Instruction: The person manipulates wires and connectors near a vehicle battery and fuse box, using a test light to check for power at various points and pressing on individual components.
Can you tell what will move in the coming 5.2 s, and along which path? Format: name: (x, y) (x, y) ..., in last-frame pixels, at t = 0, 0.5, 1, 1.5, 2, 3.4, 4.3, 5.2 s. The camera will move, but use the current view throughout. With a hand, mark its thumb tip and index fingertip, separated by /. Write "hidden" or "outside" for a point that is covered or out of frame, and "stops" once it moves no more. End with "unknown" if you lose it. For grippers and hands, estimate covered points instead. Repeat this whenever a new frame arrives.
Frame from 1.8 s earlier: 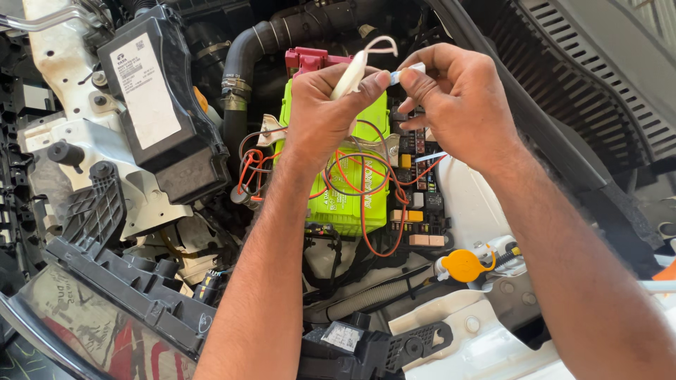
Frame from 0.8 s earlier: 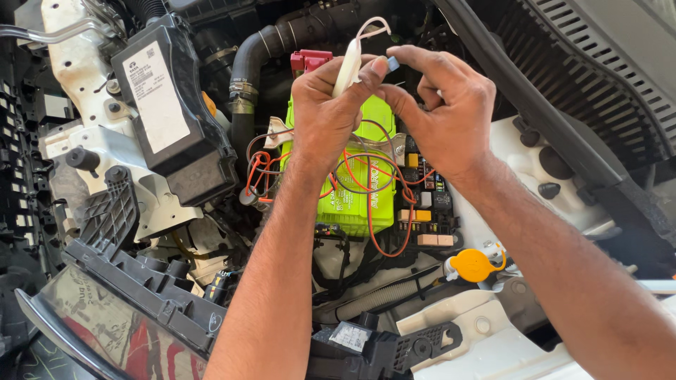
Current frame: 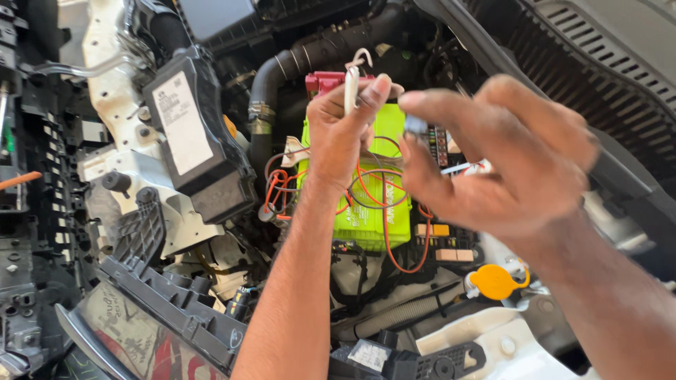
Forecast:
white test light with wires: (351, 91) (361, 98) (364, 98) (356, 95) (341, 91) (333, 91) (348, 92) (350, 93)
small blue blade fuse: (415, 123) (414, 167) (413, 168) (414, 141) (398, 97) (399, 99) (402, 151) (403, 150)
left hand: (381, 84)/(392, 91) (392, 87)/(399, 97) (395, 88)/(404, 98) (391, 86)/(399, 98) (380, 98)/(392, 93) (365, 93)/(386, 104) (384, 100)/(404, 108) (385, 102)/(404, 109)
right hand: (416, 129)/(424, 97) (423, 178)/(423, 135) (419, 169)/(431, 130) (414, 153)/(432, 102) (403, 117)/(399, 81) (396, 118)/(407, 82) (404, 156)/(428, 105) (416, 150)/(433, 120)

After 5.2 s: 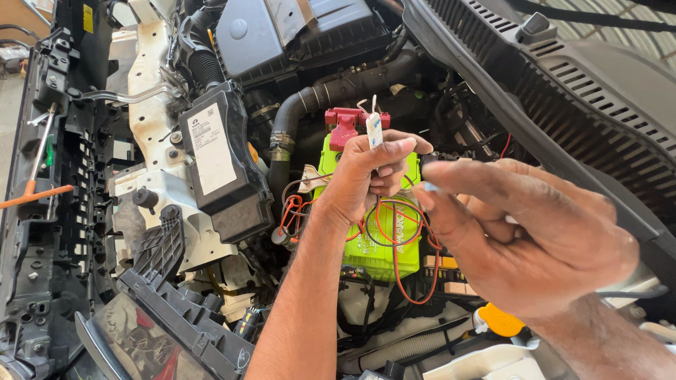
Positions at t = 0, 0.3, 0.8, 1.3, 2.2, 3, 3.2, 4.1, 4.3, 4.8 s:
white test light with wires: (374, 132) (376, 132) (395, 152) (395, 155) (390, 151) (394, 157) stops
small blue blade fuse: (427, 187) (446, 182) (448, 138) (474, 110) hidden hidden hidden hidden hidden hidden
white plastic fuse puller: (511, 220) (518, 198) (519, 161) (519, 149) hidden hidden (500, 273) hidden hidden (450, 186)
left hand: (406, 142)/(423, 148) (407, 142)/(423, 149) (414, 154)/(409, 154) (399, 157)/(392, 162) (398, 151)/(391, 161) (399, 159)/(393, 165) (397, 159)/(389, 163) (402, 160)/(393, 168) (404, 158)/(393, 170) (399, 162)/(393, 170)
right hand: (438, 187)/(455, 162) (443, 176)/(454, 165) (437, 142)/(456, 125) (481, 114)/(468, 112) outside outside (532, 269)/(529, 265) (446, 178)/(450, 175) (443, 180)/(450, 176) (453, 189)/(447, 177)

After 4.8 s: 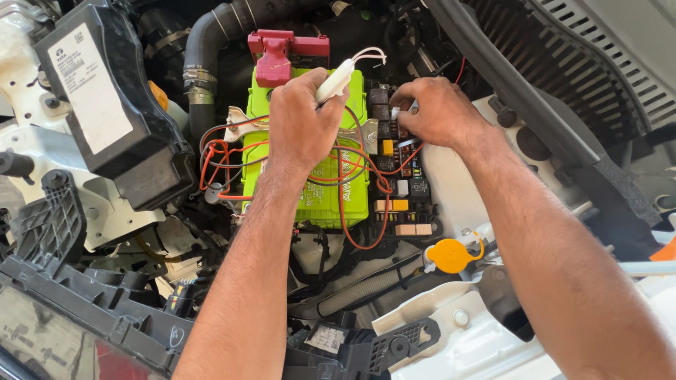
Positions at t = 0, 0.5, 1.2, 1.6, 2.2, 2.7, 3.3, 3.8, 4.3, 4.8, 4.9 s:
white test light with wires: (335, 81) (334, 82) (342, 87) (328, 69) (335, 68) (327, 63) (326, 63) (343, 76) stops
white plastic fuse puller: (399, 112) (396, 110) (404, 90) (394, 59) (392, 49) (435, 64) (428, 75) (419, 91) (413, 100) stops
small blue blade fuse: hidden hidden (393, 99) (380, 71) (378, 66) (374, 55) (373, 50) hidden hidden hidden hidden
left hand: (341, 85)/(335, 95) (341, 86)/(335, 95) (348, 93)/(341, 94) (368, 75)/(364, 78) (368, 69)/(364, 67) (363, 58)/(360, 58) (365, 57)/(364, 55) (354, 83)/(358, 64) stops
right hand: (402, 115)/(396, 102) (399, 119)/(402, 108) (403, 97)/(408, 92) (396, 62)/(388, 68) (407, 30)/(389, 50) (385, 73)/(393, 34) (365, 64)/(376, 35) (397, 99)/(395, 86) (396, 117)/(396, 109) stops

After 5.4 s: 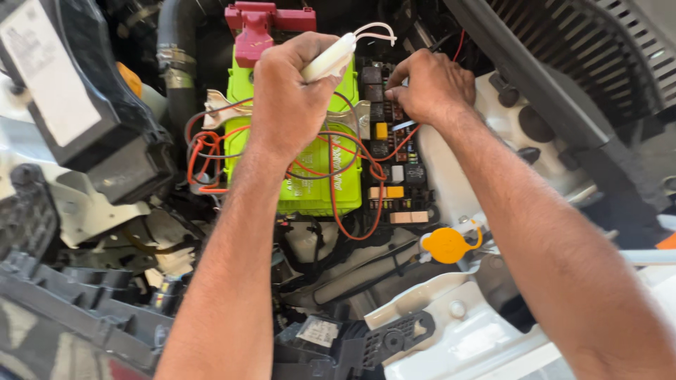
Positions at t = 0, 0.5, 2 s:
right hand: (390, 97)/(394, 87) (391, 100)/(404, 75) (446, 144)/(449, 126)

